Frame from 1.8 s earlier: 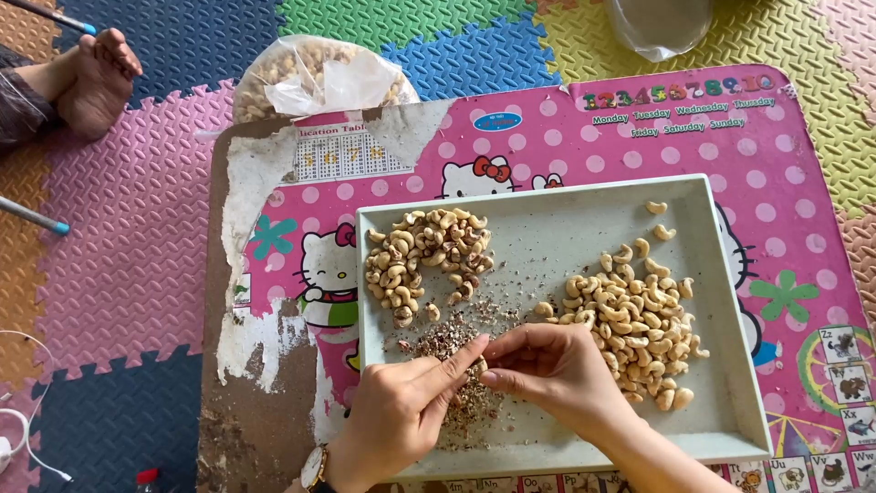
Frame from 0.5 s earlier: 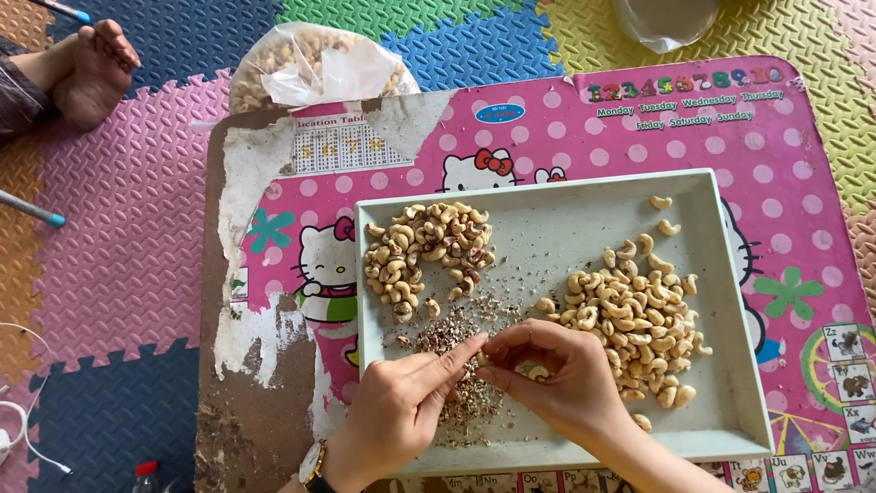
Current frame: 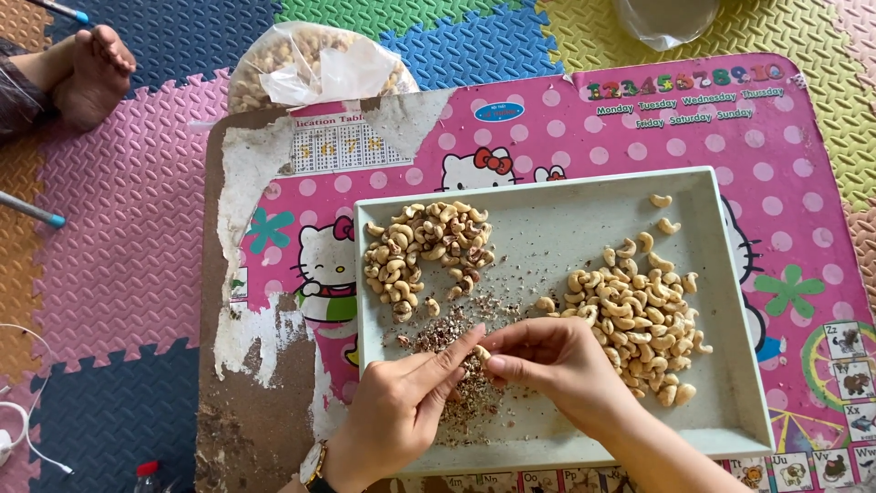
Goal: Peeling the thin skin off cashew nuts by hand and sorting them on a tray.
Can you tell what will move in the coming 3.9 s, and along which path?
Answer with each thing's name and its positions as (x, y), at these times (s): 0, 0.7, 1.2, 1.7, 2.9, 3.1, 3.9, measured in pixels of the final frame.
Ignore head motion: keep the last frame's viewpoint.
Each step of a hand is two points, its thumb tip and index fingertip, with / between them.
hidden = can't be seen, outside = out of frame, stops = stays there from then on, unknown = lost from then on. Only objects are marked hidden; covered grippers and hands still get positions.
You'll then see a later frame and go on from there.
left hand: (460, 376)/(475, 326) (440, 380)/(480, 334) (467, 385)/(482, 335) (457, 374)/(467, 323) (458, 373)/(467, 330) (457, 379)/(469, 325) (443, 378)/(447, 324)
right hand: (490, 367)/(481, 348) (494, 367)/(490, 359) (497, 364)/(481, 348) (497, 361)/(478, 341) (502, 362)/(485, 347) (499, 374)/(485, 337) (565, 338)/(557, 312)

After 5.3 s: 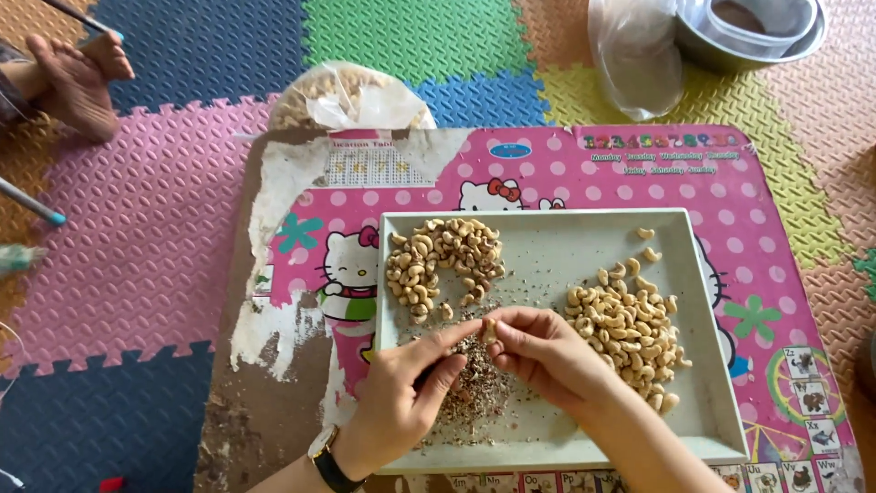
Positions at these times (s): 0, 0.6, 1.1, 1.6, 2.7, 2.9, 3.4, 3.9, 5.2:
small black-handled peeling knife: hidden hidden hidden hidden (469, 350) (465, 349) (454, 348) (444, 347) hidden
cashew nut: (489, 331) (487, 337) (487, 342) (486, 347) (486, 345) (485, 350) stops
left hand: (464, 361)/(479, 320) (463, 360)/(479, 320) (465, 365)/(476, 321) (452, 366)/(479, 324) (466, 361)/(481, 319) (453, 360)/(480, 320) (461, 358)/(479, 319) (449, 345)/(482, 324) (451, 359)/(481, 322)
right hand: (499, 333)/(482, 323) (500, 342)/(489, 322) (497, 344)/(481, 331) (496, 348)/(482, 338) (496, 351)/(478, 334) (496, 352)/(484, 337) (496, 352)/(481, 334) stops

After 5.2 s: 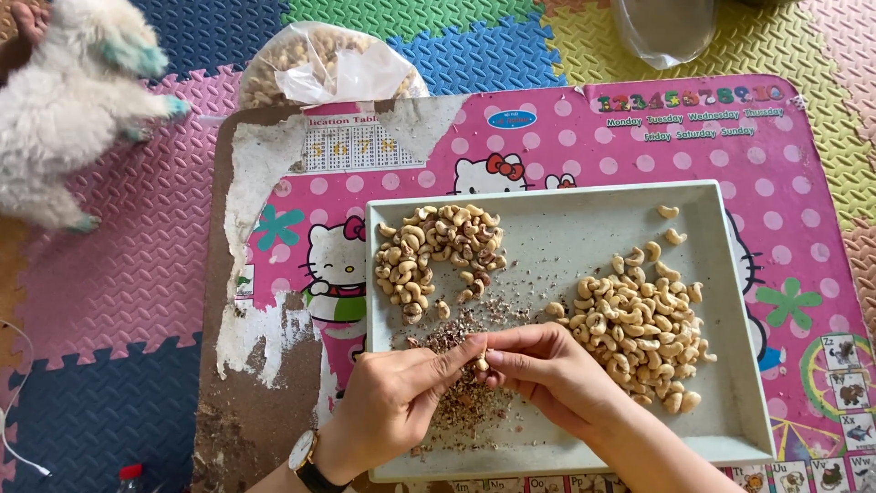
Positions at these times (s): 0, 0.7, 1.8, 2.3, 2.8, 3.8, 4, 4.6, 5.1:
small black-handled peeling knife: hidden hidden hidden hidden hidden hidden hidden (462, 357) (401, 379)
cashew nut: (482, 363) (481, 364) (487, 352) (495, 341) (477, 359) (484, 356) (483, 358) (485, 358) (555, 317)
left hand: (445, 373)/(476, 337) (432, 369)/(476, 339) (443, 371)/(472, 339) (444, 368)/(454, 324) (459, 382)/(475, 334) (461, 378)/(480, 332) (446, 373)/(477, 335) (456, 374)/(470, 329) (437, 366)/(440, 315)
right hand: (491, 360)/(472, 342) (492, 364)/(472, 346) (492, 361)/(473, 346) (504, 347)/(491, 334) (493, 361)/(473, 343) (497, 356)/(479, 345) (496, 358)/(478, 347) (489, 381)/(475, 342) (559, 339)/(545, 298)

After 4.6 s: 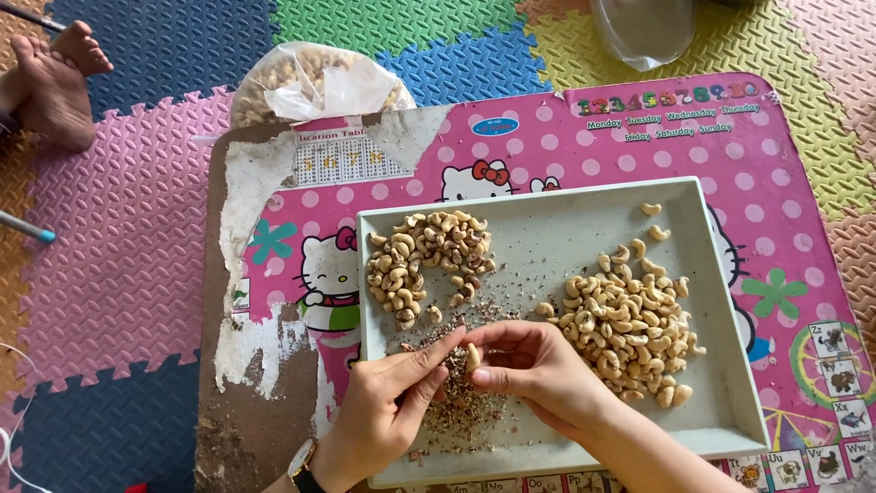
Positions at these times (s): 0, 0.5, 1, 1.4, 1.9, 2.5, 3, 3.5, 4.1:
small black-handled peeling knife: (449, 359) (390, 383) (377, 388) (375, 393) (431, 364) (367, 387) (318, 405) stops
cashew nut: (474, 359) (539, 316) hidden hidden hidden hidden hidden hidden hidden
left hand: (444, 375)/(456, 330) (425, 368)/(425, 318) (408, 372)/(412, 318) (408, 376)/(415, 322) (433, 379)/(442, 325) (434, 372)/(442, 322) (413, 366)/(440, 322) (434, 374)/(446, 322) (412, 361)/(440, 325)
right hand: (477, 381)/(463, 344) (544, 337)/(528, 298) (456, 334)/(444, 314) (418, 330)/(431, 328) (465, 341)/(448, 330) (468, 349)/(455, 340) (466, 352)/(453, 337) (466, 356)/(456, 344) (465, 355)/(456, 343)

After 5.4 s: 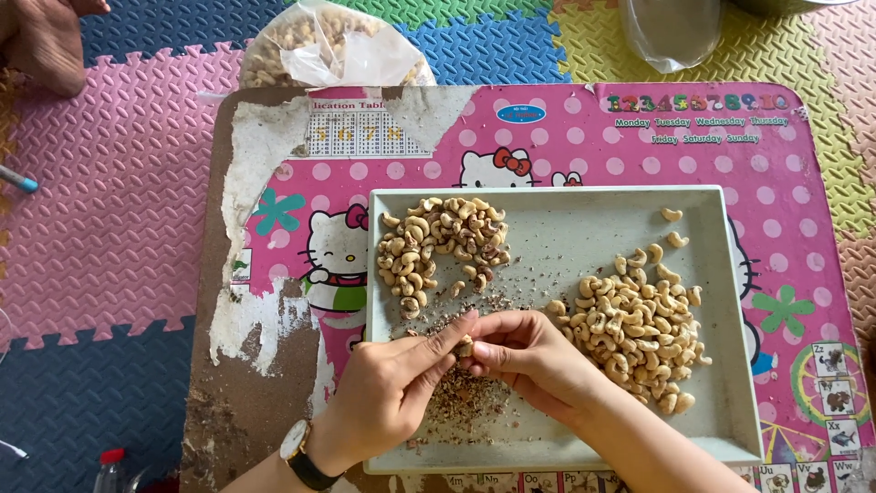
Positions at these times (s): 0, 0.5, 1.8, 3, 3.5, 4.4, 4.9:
small black-handled peeling knife: hidden (322, 381) (318, 370) (323, 382) (366, 368) (438, 345) (448, 361)
left hand: (449, 361)/(471, 315) (432, 349)/(466, 316) (427, 342)/(467, 318) (427, 354)/(462, 312) (448, 358)/(461, 307) (449, 352)/(454, 322) (454, 367)/(451, 354)
right hand: (476, 352)/(462, 338) (480, 350)/(469, 341) (485, 348)/(467, 336) (486, 343)/(469, 327) (483, 349)/(471, 313) (628, 316)/(626, 286) (486, 247)/(483, 241)

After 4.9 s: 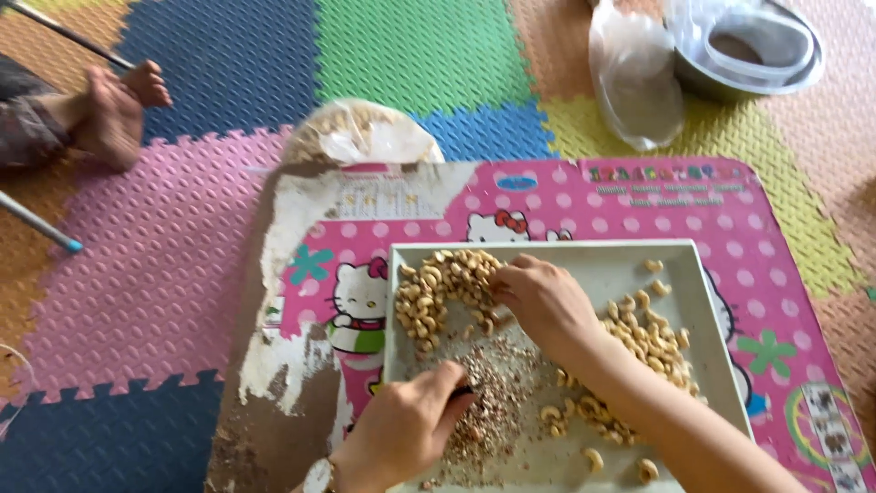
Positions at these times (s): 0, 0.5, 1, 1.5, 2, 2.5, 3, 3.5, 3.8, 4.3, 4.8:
small black-handled peeling knife: (461, 392) (442, 394) (414, 396) (385, 399) (355, 402) (357, 407) (357, 412) hidden hidden hidden hidden
cashew nut: hidden hidden (477, 345) (483, 360) stops
left hand: (466, 398)/(464, 386) (461, 400)/(457, 366) (454, 378)/(465, 342) (462, 391)/(474, 343) (458, 389)/(476, 345) (446, 389)/(475, 348) (438, 390)/(476, 347) (449, 389)/(480, 350) (464, 391)/(479, 347) stops
right hand: (492, 293)/(489, 288) (513, 297)/(515, 296) (485, 352)/(477, 337) (492, 359)/(476, 349) (490, 360)/(475, 358) (491, 361)/(475, 355) (491, 358)/(475, 354) (491, 361)/(475, 351) stops

